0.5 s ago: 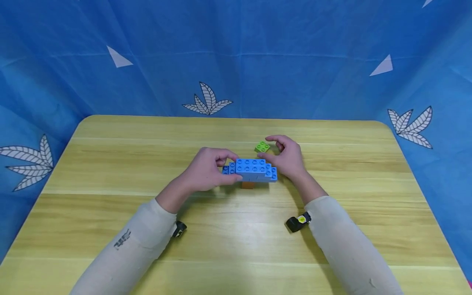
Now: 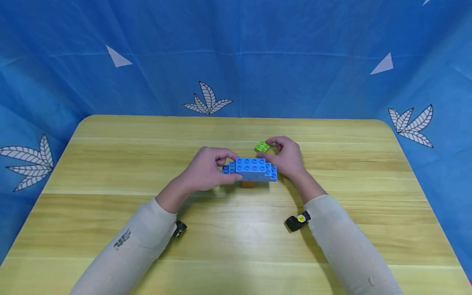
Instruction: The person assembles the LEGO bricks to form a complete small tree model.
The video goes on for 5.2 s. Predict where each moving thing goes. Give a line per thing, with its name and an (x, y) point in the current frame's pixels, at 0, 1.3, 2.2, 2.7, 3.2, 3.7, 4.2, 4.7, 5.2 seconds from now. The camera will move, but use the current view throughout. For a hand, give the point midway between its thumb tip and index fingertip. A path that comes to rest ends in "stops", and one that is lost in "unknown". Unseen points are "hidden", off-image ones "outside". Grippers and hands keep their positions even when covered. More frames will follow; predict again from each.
lime green square LEGO brick: (262, 147) (261, 140) (253, 161) (252, 162) (251, 162) (251, 163) (251, 163) (251, 162) (252, 152)
left hand: (242, 170) (242, 171) (242, 171) (242, 171) (242, 170) (242, 169) (229, 170) (228, 172) (229, 166)
right hand: (263, 149) (264, 141) (256, 161) (253, 164) (251, 166) (256, 167) (272, 174) (273, 177) (273, 170)

